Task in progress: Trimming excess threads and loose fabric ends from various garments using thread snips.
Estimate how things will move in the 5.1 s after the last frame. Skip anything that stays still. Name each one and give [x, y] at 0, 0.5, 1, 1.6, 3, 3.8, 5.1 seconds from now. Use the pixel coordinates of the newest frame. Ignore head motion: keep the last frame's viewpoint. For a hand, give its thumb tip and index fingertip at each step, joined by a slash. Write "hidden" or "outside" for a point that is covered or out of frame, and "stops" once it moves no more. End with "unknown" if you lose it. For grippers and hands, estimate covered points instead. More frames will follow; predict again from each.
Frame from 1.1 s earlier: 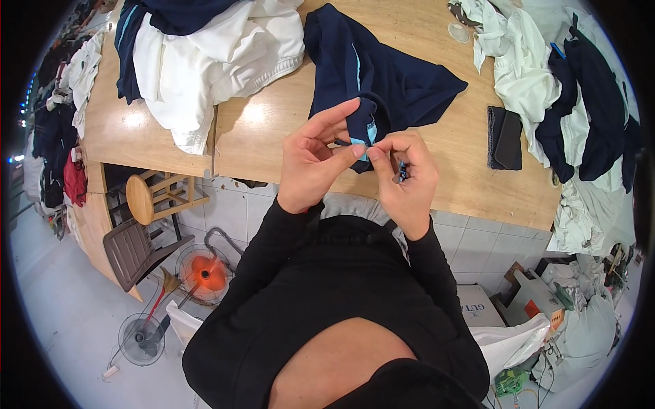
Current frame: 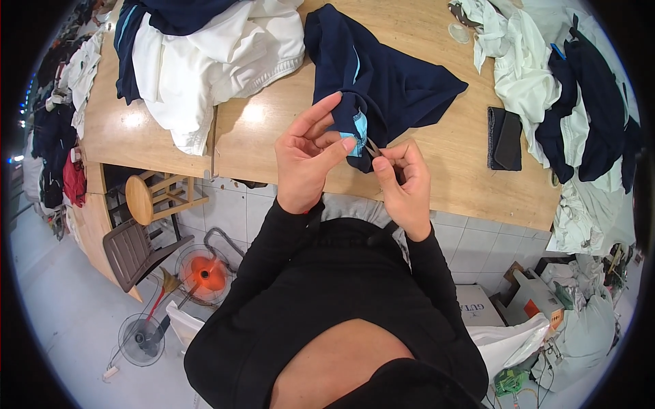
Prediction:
blue-handled thread snips: [383, 158] [381, 156] [382, 151] [411, 155] [439, 170] [417, 161] [400, 161]
left hand: [353, 144]/[337, 99] [357, 149]/[342, 103] [355, 147]/[341, 100] [332, 143]/[332, 134] [356, 147]/[359, 124] [355, 139]/[351, 114] [361, 147]/[358, 129]
right hand: [373, 159]/[383, 161] [370, 157]/[381, 159] [372, 156]/[383, 151] [389, 150]/[394, 146] [402, 154]/[408, 132] [401, 159]/[418, 145] [378, 162]/[406, 150]

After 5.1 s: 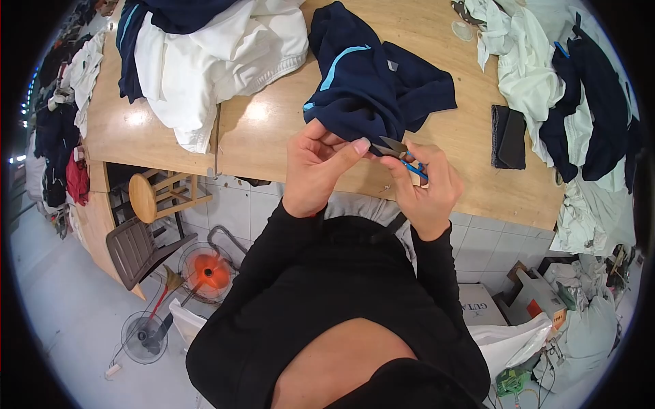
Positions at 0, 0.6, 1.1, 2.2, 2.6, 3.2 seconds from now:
navy garment with light blue stripe: [368, 80] [358, 89] [357, 89] [374, 98] [372, 92] [390, 93]
blue-handled thread snips: [403, 157] [455, 139] [393, 159] [475, 152] [467, 153] [470, 156]
left hand: [364, 143]/[361, 126] [305, 158]/[314, 125] [290, 124]/[297, 107] [318, 141]/[325, 103] [346, 155]/[345, 107] [355, 113]/[342, 73]
right hand: [381, 158]/[409, 147] [438, 132]/[453, 128] [373, 160]/[376, 154] [452, 143]/[443, 130] [435, 151]/[436, 130] [458, 151]/[458, 136]

